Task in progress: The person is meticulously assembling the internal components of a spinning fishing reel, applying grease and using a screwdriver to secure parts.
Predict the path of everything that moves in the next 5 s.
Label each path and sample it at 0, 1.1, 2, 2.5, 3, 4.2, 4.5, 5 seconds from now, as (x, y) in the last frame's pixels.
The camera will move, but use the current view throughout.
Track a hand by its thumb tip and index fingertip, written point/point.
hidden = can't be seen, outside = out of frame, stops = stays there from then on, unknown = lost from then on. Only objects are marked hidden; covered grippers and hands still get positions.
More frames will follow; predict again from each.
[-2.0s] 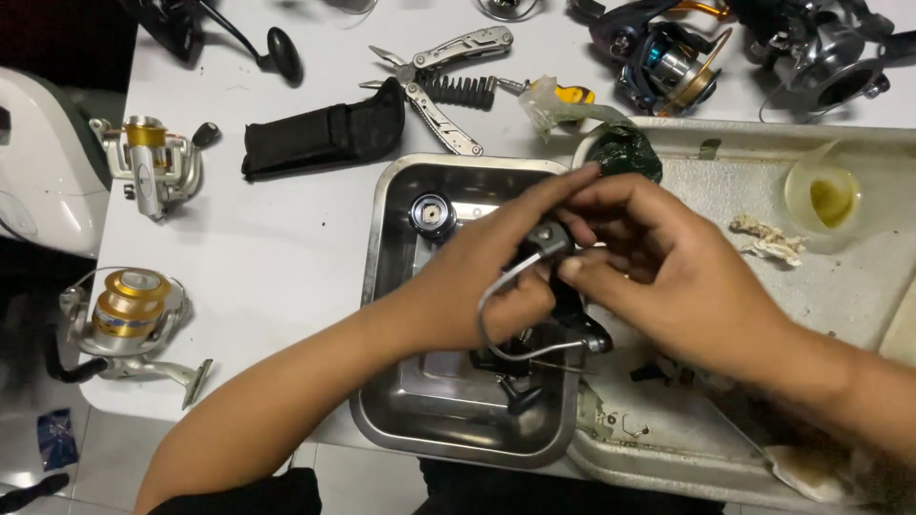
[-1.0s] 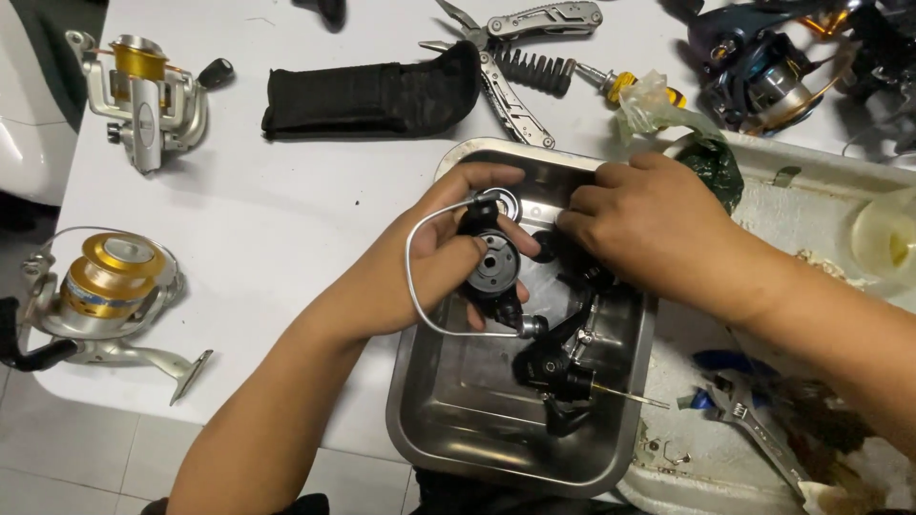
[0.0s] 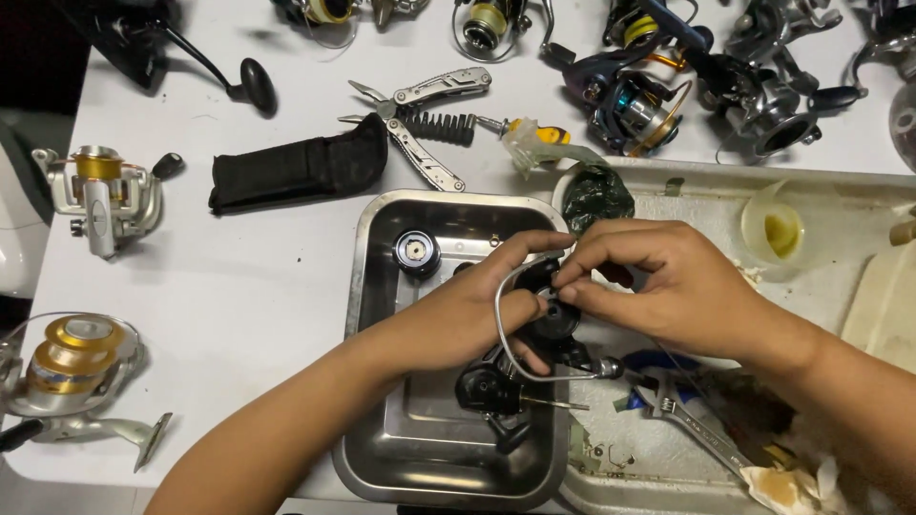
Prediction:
screwdriver with clear and red handle: (708, 403) (708, 403) (729, 385) (828, 328) (781, 218) (725, 262) (698, 283) (679, 270)
left hand: (542, 298)/(572, 239) (540, 296)/(569, 241) (549, 302)/(563, 252) (550, 313)/(570, 258) (542, 308)/(573, 260) stops
right hand: (563, 292)/(556, 288) (698, 248)/(693, 231) (735, 418)/(717, 396) (825, 313)/(831, 279) (892, 239)/(787, 199) (685, 267)/(676, 252) (647, 296)/(641, 279) (643, 284)/(616, 275)

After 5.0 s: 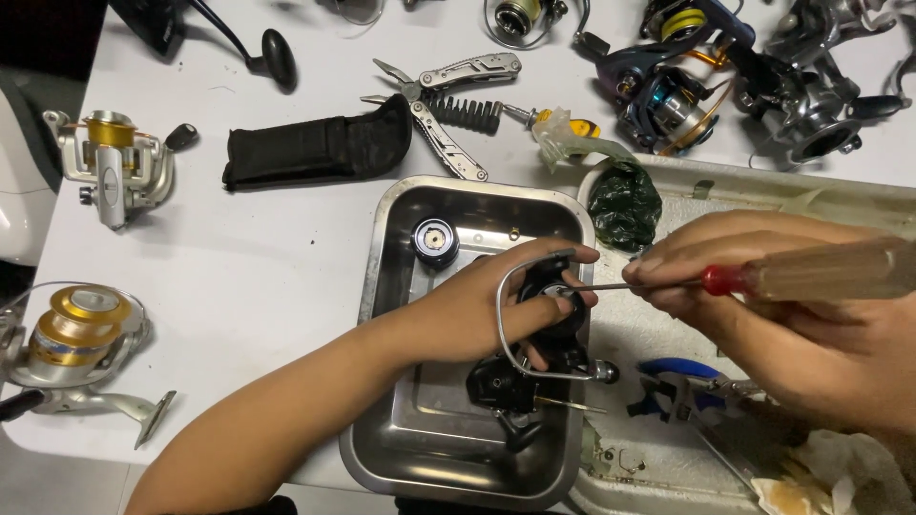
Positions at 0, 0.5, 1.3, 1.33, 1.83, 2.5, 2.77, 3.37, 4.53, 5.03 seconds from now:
black reel rotor with silver bail wire: (554, 309) (560, 311) (559, 314) (558, 314) (562, 313) (543, 289) (531, 283) (537, 284) stops
screwdriver with clear and red handle: (726, 279) (715, 276) (710, 274) (703, 273) (746, 265) (718, 295) (711, 336) (717, 342) hidden (721, 371)
left hand: (569, 302)/(599, 262) (577, 319)/(604, 261) (575, 325)/(606, 266) (575, 325)/(606, 266) (569, 315)/(603, 263) (566, 287)/(573, 242) (544, 273)/(549, 225) (545, 275)/(549, 227) (556, 278)/(557, 230) (559, 277)/(556, 232)
right hand: (678, 291)/(648, 280) (641, 297)/(628, 283) (637, 300)/(620, 282) (634, 299)/(624, 283) (709, 293)/(781, 142) (769, 342)/(774, 302) (753, 431)/(722, 332) (734, 406)/(725, 322) unknown

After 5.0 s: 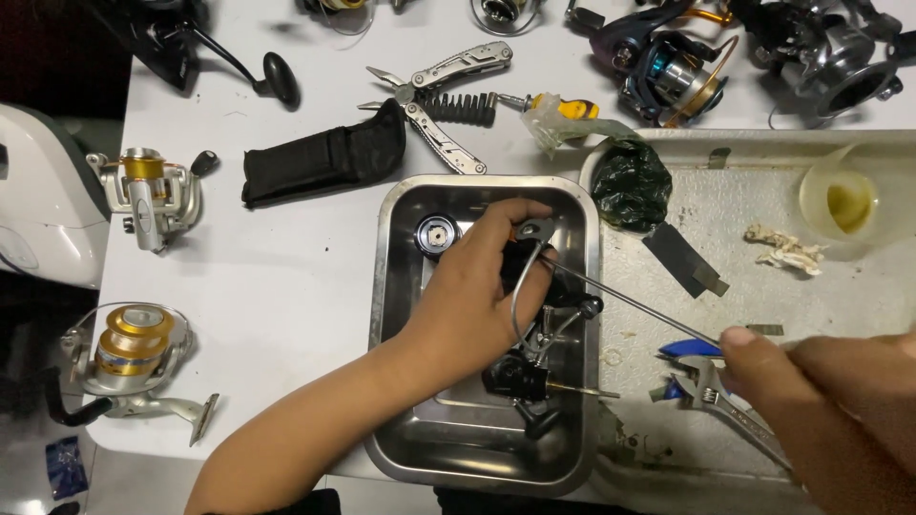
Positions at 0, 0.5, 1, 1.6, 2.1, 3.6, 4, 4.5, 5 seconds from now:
black reel rotor with silver bail wire: (532, 269) (533, 268) (535, 269) (532, 263) (541, 261) (547, 264) (549, 269) (554, 259) (565, 304)
screwdriver with clear and red handle: (721, 345) (739, 336) (745, 343) (757, 322) (697, 258) (682, 262) (673, 267) (687, 256) (767, 287)
left hand: (548, 260)/(545, 215) (549, 264)/(551, 216) (552, 265)/(552, 217) (556, 264)/(549, 213) (562, 273)/(547, 200) (574, 275)/(558, 202) (581, 289)/(568, 204) (580, 283)/(572, 215) (570, 310)/(602, 235)
right hand: (711, 467)/(732, 325) (770, 380)/(747, 311) (730, 378)/(771, 329) (712, 496)/(726, 304) (729, 247)/(732, 260) (707, 266)/(702, 242) (710, 259)/(701, 259) (730, 278)/(713, 254) (785, 302)/(787, 288)

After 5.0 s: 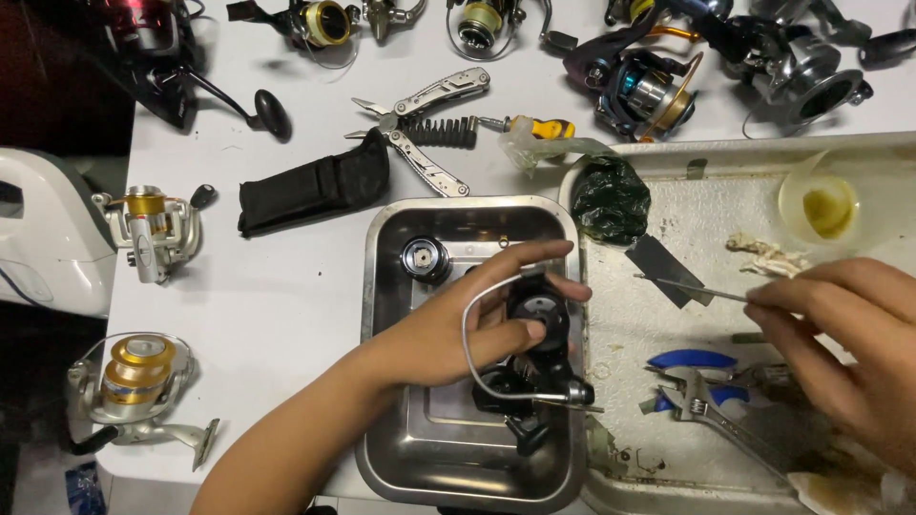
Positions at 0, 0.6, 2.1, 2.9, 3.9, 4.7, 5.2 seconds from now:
black reel rotor with silver bail wire: (535, 322) (580, 437) (657, 399) (671, 406) (651, 376) (627, 325) (615, 316)
screwdriver with clear and red handle: (737, 298) (734, 367) (845, 393) (776, 384) (856, 361) (848, 354) (838, 356)
left hand: (539, 328)/(570, 253) (580, 439)/(621, 385) (664, 385)/(694, 321) (672, 385)/(703, 356) (656, 368)/(666, 319) (620, 315)/(644, 251) (620, 326)/(633, 246)
right hand: (755, 312)/(756, 298) (753, 390)/(747, 370) (838, 409)/(835, 393) (773, 406)/(760, 384) (834, 393)/(834, 365) (839, 384)/(839, 357) (828, 384)/(827, 360)

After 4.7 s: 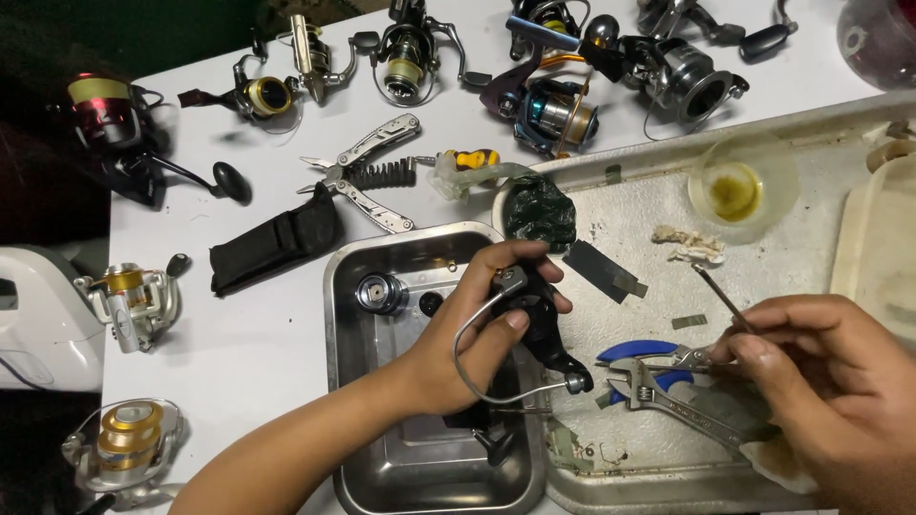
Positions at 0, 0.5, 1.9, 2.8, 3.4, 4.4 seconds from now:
black reel rotor with silver bail wire: (532, 322) (522, 315) (451, 369) (530, 354) (608, 376) (647, 416)
screwdriver with clear and red handle: (740, 319) (732, 321) (636, 287) (720, 300) stops
left hand: (521, 314)/(541, 255) (523, 323)/(532, 251) (449, 347)/(468, 315) (529, 372)/(534, 274) (607, 426)/(630, 290) (650, 456)/(692, 350)
right hand: (745, 348)/(745, 323) (735, 349)/(735, 328) (650, 305)/(650, 290) (573, 355)/(555, 269) (622, 353)/(612, 286) (665, 418)/(646, 309)

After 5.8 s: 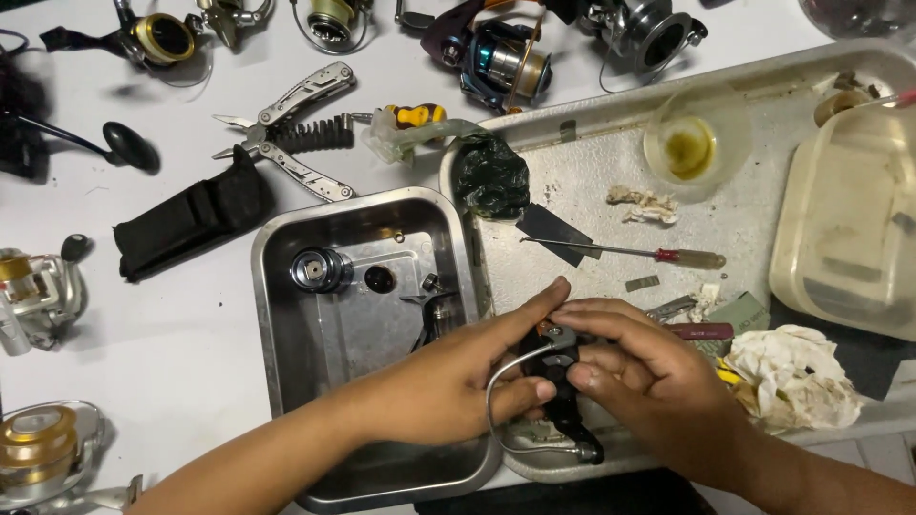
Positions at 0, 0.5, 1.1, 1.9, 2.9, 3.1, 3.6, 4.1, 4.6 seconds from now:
black reel rotor with silver bail wire: (557, 376) (544, 371) (419, 303) (372, 343) (372, 339) (371, 347) (375, 350) (396, 377) (443, 395)
screwdriver with clear and red handle: (647, 253) (647, 253) (611, 246) (560, 222) (582, 186) (553, 203) (722, 190) (806, 245) (817, 291)
left hand: (549, 393)/(567, 282) (530, 390)/(554, 298) (423, 324)/(416, 261) (366, 364)/(393, 297) (360, 366)/(399, 292) (364, 384)/(399, 298) (413, 371)/(366, 311) (352, 343)/(343, 299) (404, 338)/(414, 328)
right hand: (578, 376)/(557, 325) (607, 369)/(587, 301) (640, 254)/(643, 258) (569, 240)/(578, 235) (543, 238)/(535, 216) (527, 262)/(514, 243) (683, 235)/(656, 223) (752, 280)/(733, 255) (770, 308)/(748, 286)

